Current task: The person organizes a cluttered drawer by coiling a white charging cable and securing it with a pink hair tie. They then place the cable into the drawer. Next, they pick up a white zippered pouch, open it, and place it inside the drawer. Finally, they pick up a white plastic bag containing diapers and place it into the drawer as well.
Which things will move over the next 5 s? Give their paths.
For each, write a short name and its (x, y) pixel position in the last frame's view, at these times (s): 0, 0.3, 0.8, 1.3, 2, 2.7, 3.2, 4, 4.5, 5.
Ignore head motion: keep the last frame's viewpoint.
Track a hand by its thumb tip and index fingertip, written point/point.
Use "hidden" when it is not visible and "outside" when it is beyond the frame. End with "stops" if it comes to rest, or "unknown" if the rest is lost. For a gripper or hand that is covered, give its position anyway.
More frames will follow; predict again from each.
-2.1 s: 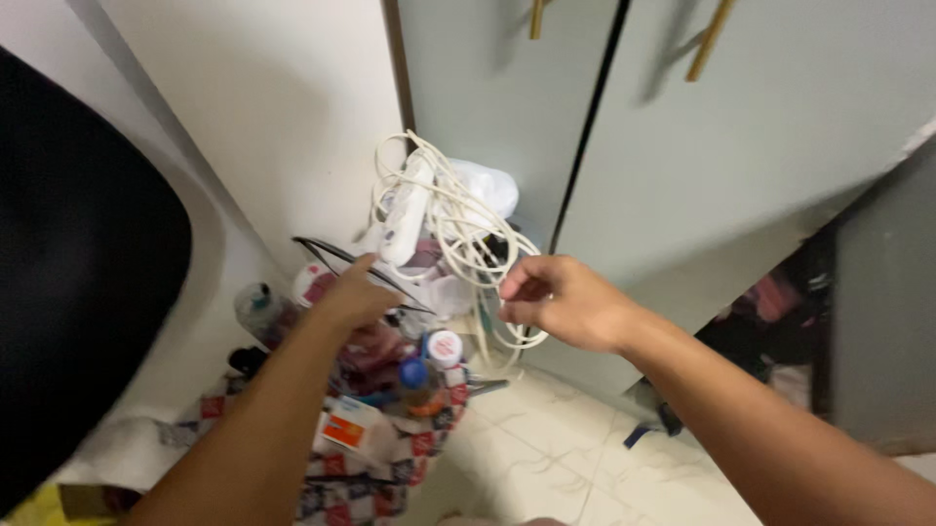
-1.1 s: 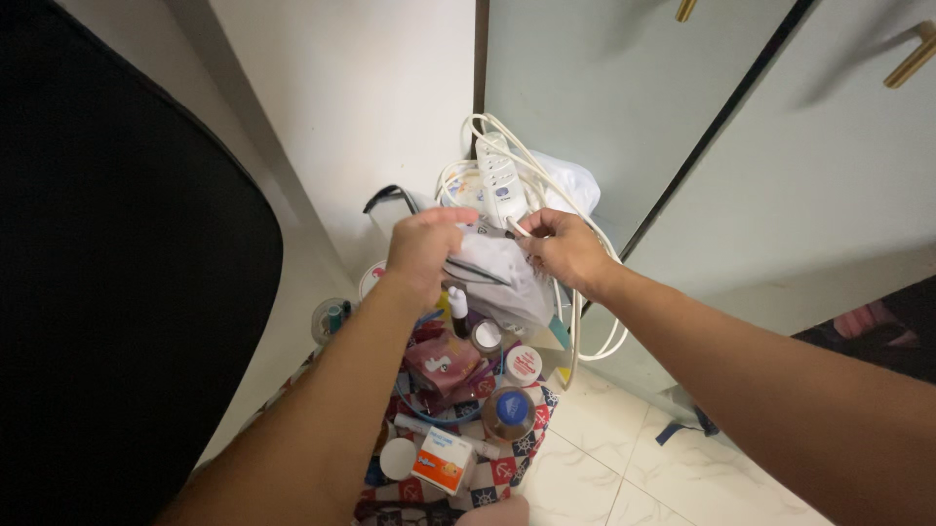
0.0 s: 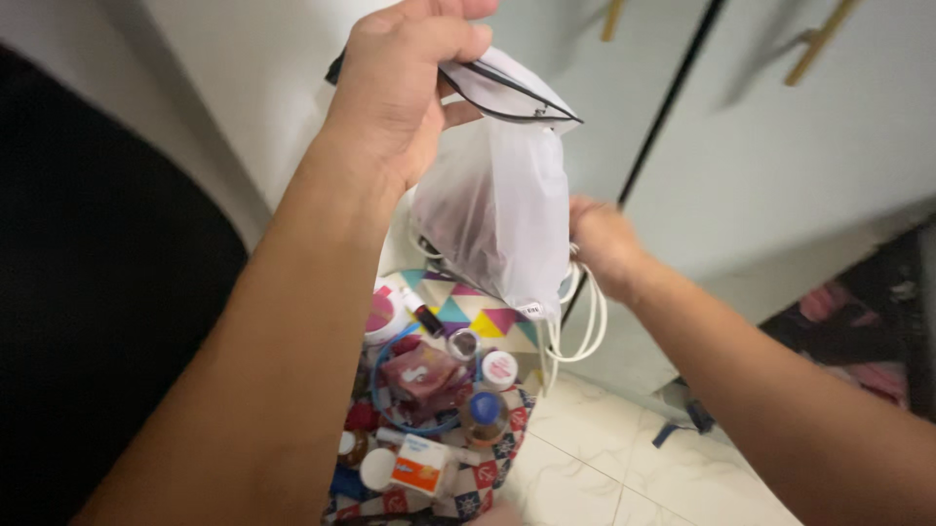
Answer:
translucent white zippered pouch: (494, 197) (655, 214) (792, 449) (691, 514) (664, 447) (698, 515) outside outside outside outside
white power strip with cord: (573, 292) (483, 233) stops
left hand: (476, 35)/(487, 4) (685, 67)/(698, 29) (759, 350)/(759, 344) (748, 386)/(747, 347) (638, 380)/(658, 360) (737, 428)/(765, 411) outside (709, 393)/(692, 388) outside unknown
right hand: (546, 216)/(533, 216) (760, 154)/(762, 138) (809, 400)/(816, 396) (771, 398)/(761, 392) (745, 393)/(745, 379) (824, 357)/(795, 355) outside/(934, 431) outside outside outside

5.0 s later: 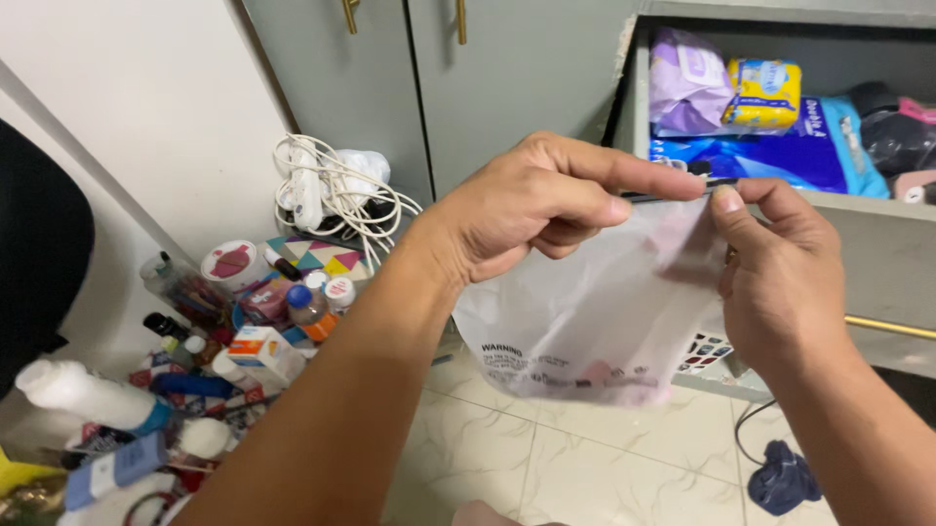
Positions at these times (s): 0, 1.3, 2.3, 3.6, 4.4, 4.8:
translucent white zippered pouch: (592, 310) (768, 374) (612, 320) (540, 158) (667, 99) (867, 67)
left hand: (601, 214)/(666, 185) (764, 309)/(741, 271) (717, 114)/(661, 130) (462, 132)/(470, 107) (596, 36)/(615, 43) outside/(778, 6)
right hand: (725, 191)/(718, 202) (928, 264)/(915, 274) (628, 437)/(596, 365) (595, 154)/(587, 137) (725, 130)/(781, 63) outside

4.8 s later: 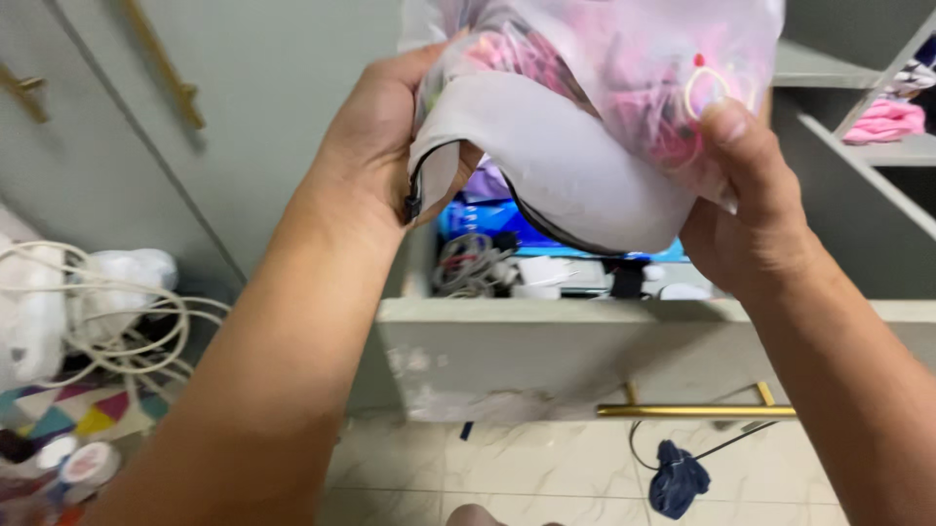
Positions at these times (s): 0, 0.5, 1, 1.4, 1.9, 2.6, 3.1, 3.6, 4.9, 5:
translucent white zippered pouch: (592, 117) (678, 127) (652, 123) (661, 105) (666, 89) (748, 108) (753, 131) (751, 139) (621, 164) (619, 164)
left hand: (459, 34)/(492, 46) (599, 125)/(579, 75) (561, 113)/(546, 71) (574, 111)/(574, 41) (577, 68)/(582, 54) (751, 118)/(752, 84) (787, 119)/(751, 82) (781, 174)/(739, 78) (635, 182)/(609, 140) (630, 176)/(613, 148)
right hand: (710, 125)/(675, 41) (770, 150)/(753, 69) (749, 138)/(709, 149) (793, 58)/(725, 105) (773, 78)/(741, 91) (838, 38)/(811, 42) (796, 39)/(761, 57) (792, 59)/(743, 73) (644, 175)/(631, 135) (626, 189)/(621, 138)

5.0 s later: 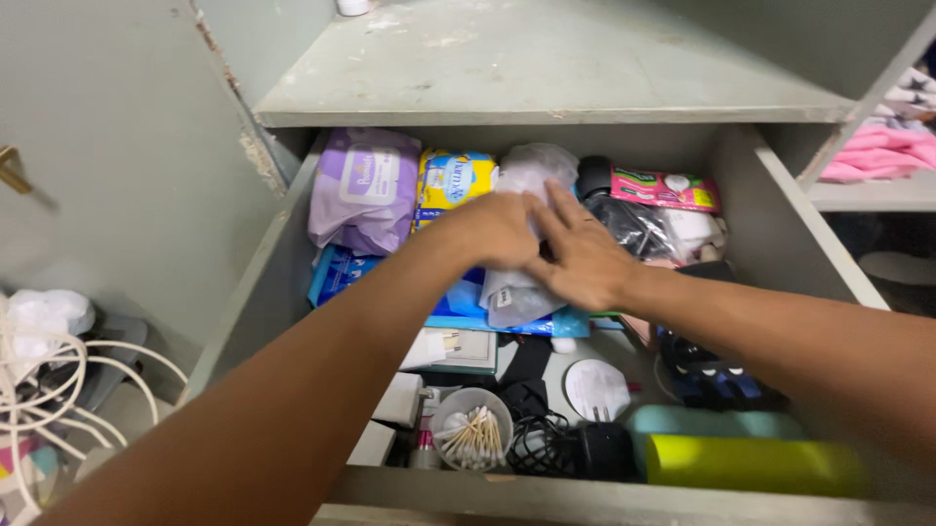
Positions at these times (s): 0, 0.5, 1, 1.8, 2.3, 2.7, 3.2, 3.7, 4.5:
translucent white zippered pouch: (529, 226) (515, 229) (502, 230) stops
white power strip with cord: (37, 394) (37, 394) (37, 394) (37, 394) (37, 394) (37, 394) (37, 394) (35, 339) (61, 349)
left hand: (532, 246)/(528, 204) (431, 208)/(427, 168) (334, 258)/(347, 221) outside/(4, 402) outside outside (59, 409)/(52, 414) (38, 328)/(50, 320) (81, 318)/(0, 329)
right hand: (533, 259)/(537, 193) (520, 256)/(518, 188) (478, 385)/(472, 317) (124, 450)/(76, 424) outside outside outside (6, 423)/(35, 424) (45, 367)/(58, 378)

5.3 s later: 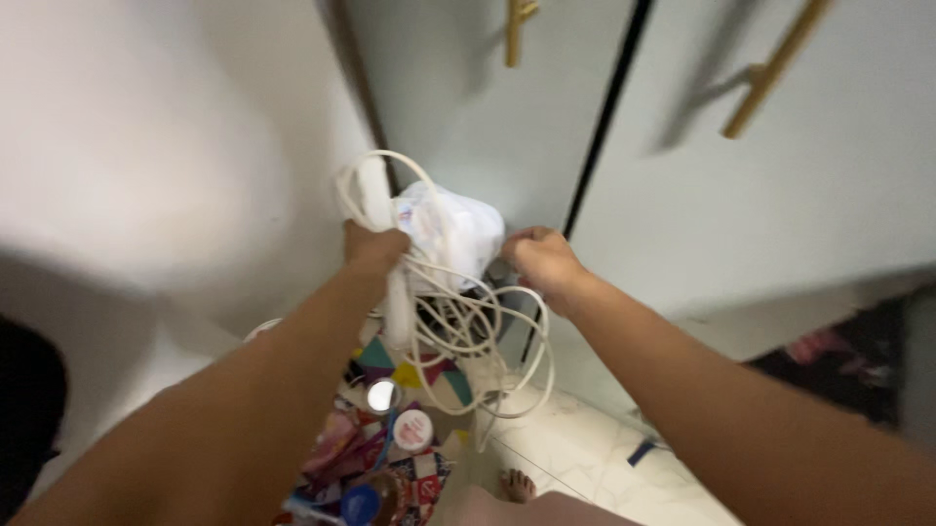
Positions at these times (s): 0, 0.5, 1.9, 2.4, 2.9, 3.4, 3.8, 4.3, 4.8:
white power strip with cord: (389, 251) (374, 260) (437, 333) stops
white plastic bag of diapers: (456, 234) (423, 217) outside hidden hidden outside outside outside outside
penguin-print diaper: (409, 216) (394, 220) (640, 295) outside outside outside hidden hidden outside
left hand: (403, 243)/(364, 221) (389, 255)/(352, 224) (570, 297)/(574, 218) unknown
right hand: (503, 250)/(506, 249) (422, 229)/(454, 220) outside/(811, 244) unknown

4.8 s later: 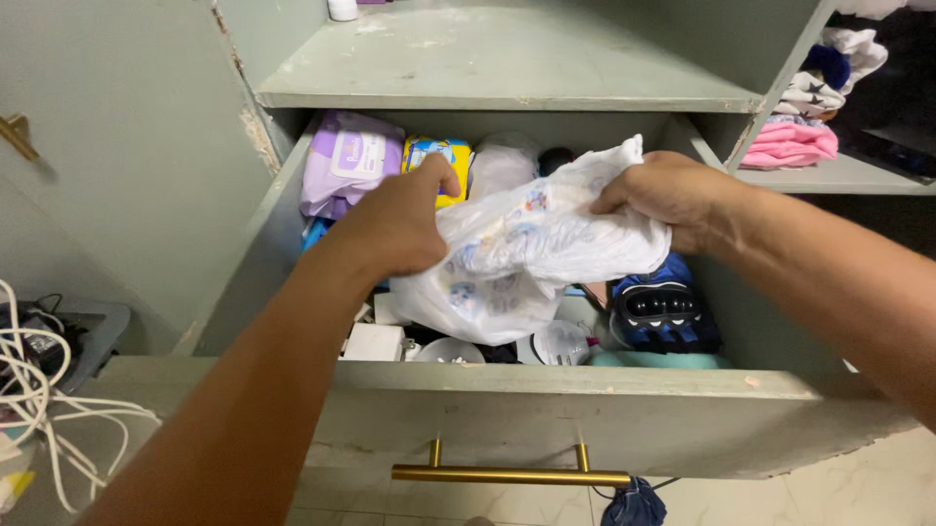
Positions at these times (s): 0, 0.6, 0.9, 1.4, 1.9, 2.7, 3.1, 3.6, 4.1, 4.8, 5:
white plastic bag of diapers: (475, 285) (478, 271) (495, 268) (496, 259) (483, 183) (530, 219) (547, 204) (592, 169) (586, 186) (596, 196) (588, 188)
penguin-print diaper: (563, 226) (528, 223) (532, 257) hidden hidden hidden hidden hidden hidden hidden hidden
left hand: (433, 236)/(449, 197) (513, 169)/(509, 142) (495, 178)/(503, 158) (565, 204)/(561, 145) outside (464, 98)/(481, 60) (510, 156)/(525, 149) (488, 171)/(466, 149) (495, 190)/(479, 155) (487, 210)/(493, 177) (490, 202)/(496, 173)
right hand: (590, 209)/(579, 206) (504, 243)/(533, 256) (601, 300)/(601, 273) (558, 184)/(563, 169) (535, 231)/(509, 164) (587, 207)/(545, 169) (586, 160)/(552, 170) (614, 166)/(594, 167) (599, 208)/(644, 208) (547, 217)/(547, 178) (540, 224)/(550, 188)

